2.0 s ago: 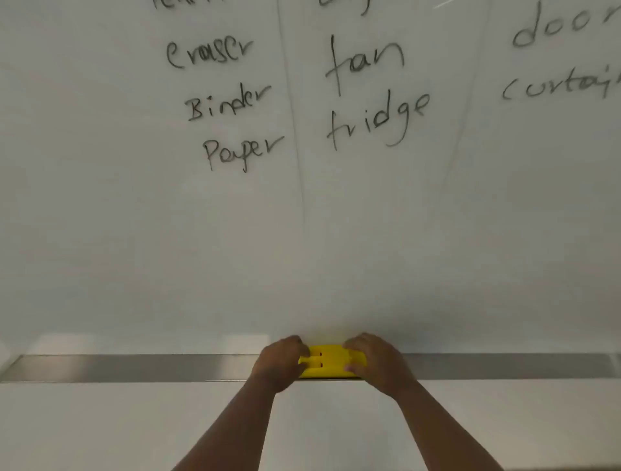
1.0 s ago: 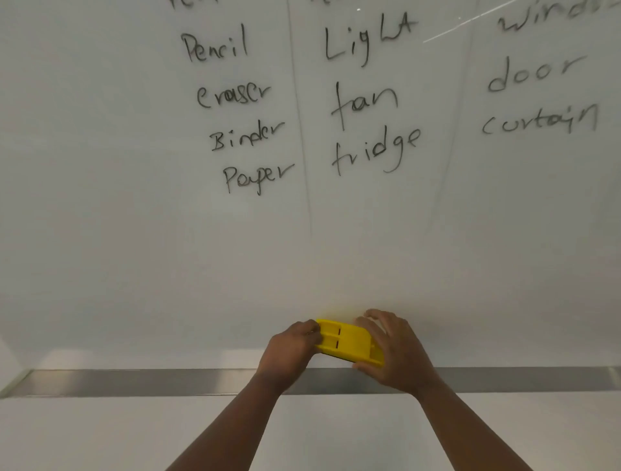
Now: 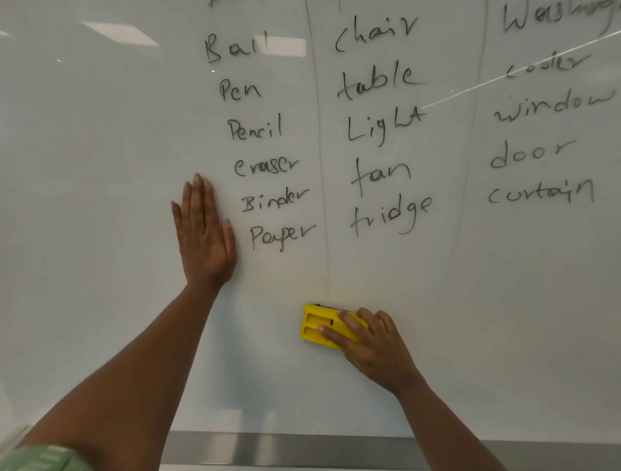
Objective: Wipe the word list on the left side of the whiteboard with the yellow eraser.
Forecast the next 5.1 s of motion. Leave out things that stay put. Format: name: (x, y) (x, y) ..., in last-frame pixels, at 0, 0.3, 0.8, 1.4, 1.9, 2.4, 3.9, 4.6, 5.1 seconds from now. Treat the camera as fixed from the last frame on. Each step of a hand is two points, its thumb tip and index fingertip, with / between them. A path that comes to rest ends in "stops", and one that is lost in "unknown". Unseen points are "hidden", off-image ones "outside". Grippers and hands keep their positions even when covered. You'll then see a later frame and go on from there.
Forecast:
yellow whiteboard eraser: (339, 328) (359, 258) (350, 300) (405, 275) (480, 245) (359, 240) (272, 225) (286, 188) (261, 240)
left hand: (223, 215)/(201, 181) (224, 217)/(201, 183) (226, 218)/(202, 183) (228, 218)/(204, 183) (228, 220)/(202, 184) (228, 220)/(204, 185) (207, 220)/(203, 187) (207, 222)/(204, 188) (201, 218)/(194, 178)
right hand: (345, 330)/(321, 319) (356, 269)/(352, 243) (354, 306)/(342, 287) (392, 288)/(409, 260) (453, 254)/(491, 236) (349, 256)/(361, 223) (275, 246)/(267, 211) (286, 209)/(283, 172) (278, 257)/(249, 228)

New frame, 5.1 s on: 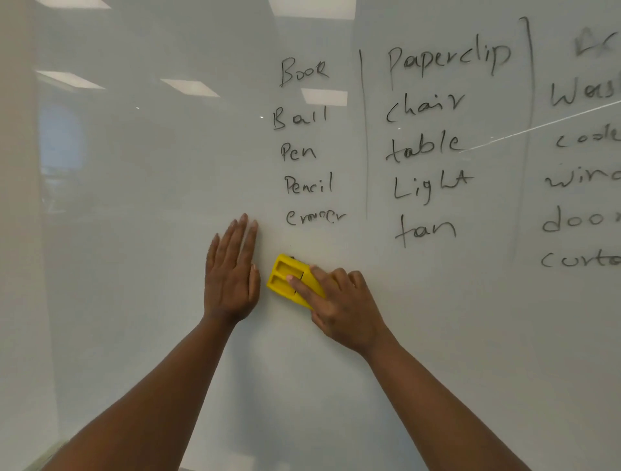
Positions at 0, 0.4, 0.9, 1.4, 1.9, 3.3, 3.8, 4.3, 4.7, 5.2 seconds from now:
yellow whiteboard eraser: (304, 285) (315, 209) (304, 259) (294, 165) (329, 241) (352, 46) (320, 97) (274, 107) (315, 81) (292, 183)
left hand: (252, 261)/(250, 224) (262, 203)/(250, 169) (258, 206)/(250, 170) (254, 200)/(248, 167) (246, 199)/(247, 168) (253, 154)/(244, 116) (252, 155)/(245, 118) (253, 156)/(241, 117) (252, 155)/(234, 116) (243, 152)/(219, 115)
right hand: (318, 303)/(294, 273) (325, 232)/(315, 192) (315, 279)/(297, 246) (305, 193)/(290, 151) (342, 260)/(316, 232) (347, 79)/(363, 22) (337, 135)/(326, 84) (286, 146)/(276, 94) (317, 120)/(318, 64) (303, 209)/(286, 169)

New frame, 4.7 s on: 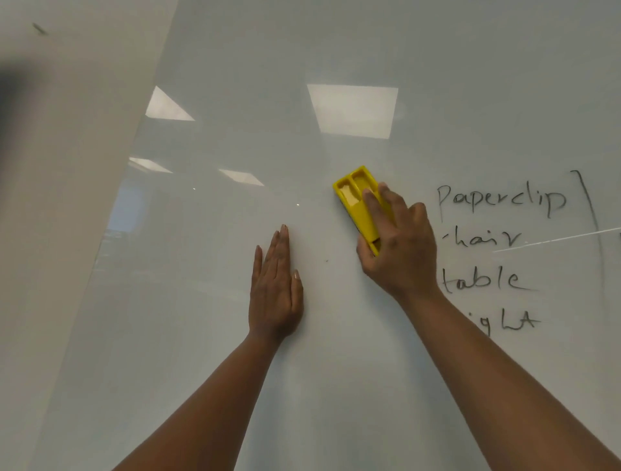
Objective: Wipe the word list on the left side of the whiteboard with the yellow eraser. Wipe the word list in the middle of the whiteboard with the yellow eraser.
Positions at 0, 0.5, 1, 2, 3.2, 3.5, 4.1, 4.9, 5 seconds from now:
yellow whiteboard eraser: (365, 208) (333, 302) (389, 222) (570, 169) (550, 245) (517, 264) (454, 355) (506, 384) (514, 384)
left hand: (295, 268)/(284, 230) (287, 266)/(270, 229) (292, 267)/(282, 232) (363, 243)/(356, 203) (363, 246)/(357, 206) stops
right hand: (364, 242)/(369, 194) (342, 332)/(328, 287) (377, 256)/(391, 208) (551, 190)/(583, 147) (543, 270)/(551, 227) (496, 285)/(517, 245) (456, 385)/(451, 342) (499, 410)/(502, 367) (510, 411)/(511, 367)

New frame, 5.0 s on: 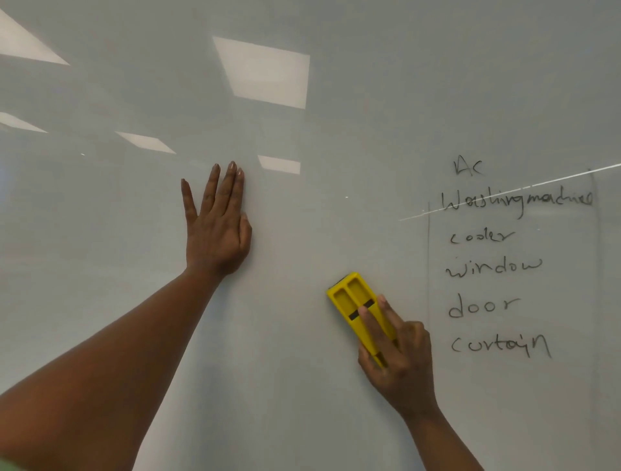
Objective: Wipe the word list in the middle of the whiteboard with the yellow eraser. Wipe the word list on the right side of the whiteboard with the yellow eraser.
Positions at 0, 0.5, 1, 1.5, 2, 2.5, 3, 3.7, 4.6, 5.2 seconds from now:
yellow whiteboard eraser: (365, 316) (314, 282) (338, 274) (335, 147) (287, 170) (342, 151) (512, 147) (411, 203) (600, 200) (584, 226)
left hand: (243, 213)/(236, 171) (242, 213)/(236, 170) (232, 211)/(236, 173) (231, 202)/(237, 168) (245, 217)/(244, 182) (293, 190)/(281, 146) (342, 202)/(333, 163) (358, 196)/(340, 166) (371, 196)/(365, 159) (372, 197)/(366, 159)
right hand: (362, 337)/(362, 303) (312, 306)/(312, 269) (346, 299)/(336, 263) (324, 171)/(341, 132) (297, 204)/(288, 162) (348, 181)/(344, 139) (501, 171)/(524, 131) (417, 231)/(414, 195) (579, 219)/(613, 194) (564, 242)/(595, 218)

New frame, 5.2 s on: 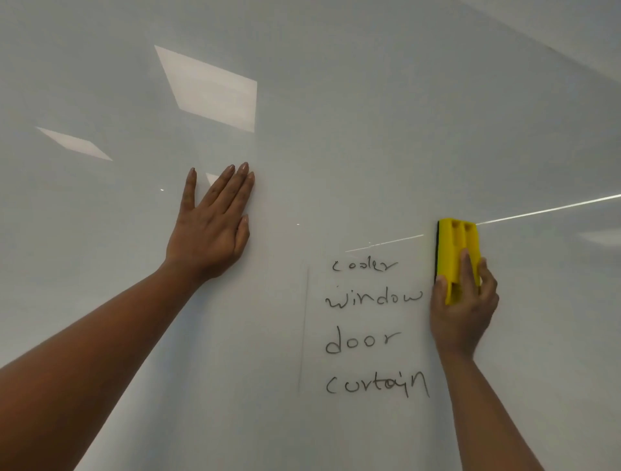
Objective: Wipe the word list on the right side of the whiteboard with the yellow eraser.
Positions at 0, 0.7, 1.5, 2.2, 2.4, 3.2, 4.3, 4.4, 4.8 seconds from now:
yellow whiteboard eraser: (457, 260) (339, 229) (446, 278) (301, 300) (359, 296) (375, 320) (305, 365) (356, 358) (437, 371)
right hand: (441, 274)/(466, 252) (320, 253)/(339, 218) (428, 291)/(459, 271) (293, 326)/(301, 292) (339, 313)/(360, 285) (360, 338)/(378, 308) (299, 392)/(306, 358) (343, 382)/(359, 351) (408, 382)/(436, 364)

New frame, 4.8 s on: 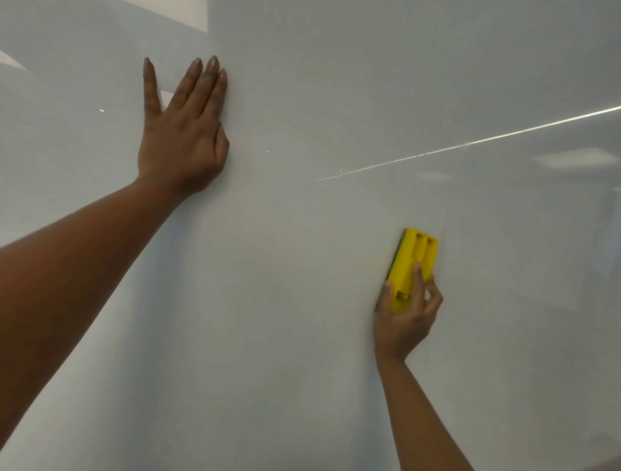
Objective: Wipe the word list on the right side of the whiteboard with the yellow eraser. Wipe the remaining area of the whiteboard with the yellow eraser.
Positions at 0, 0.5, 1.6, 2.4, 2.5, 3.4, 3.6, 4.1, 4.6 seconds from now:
yellow whiteboard eraser: (410, 269) (415, 293) (442, 346) (434, 219) (422, 221) (369, 228) (314, 254) (415, 301) (413, 320)
left hand: (218, 122)/(218, 71) (217, 123)/(218, 72) (262, 166)/(273, 120) stops
right hand: (385, 280)/(410, 264) (393, 306)/(420, 287) (425, 346)/(456, 347) (415, 223)/(451, 214) (399, 232)/(434, 214) (341, 247)/(369, 221) (297, 279)/(310, 246) (397, 317)/(419, 294) (390, 329)/(424, 319)

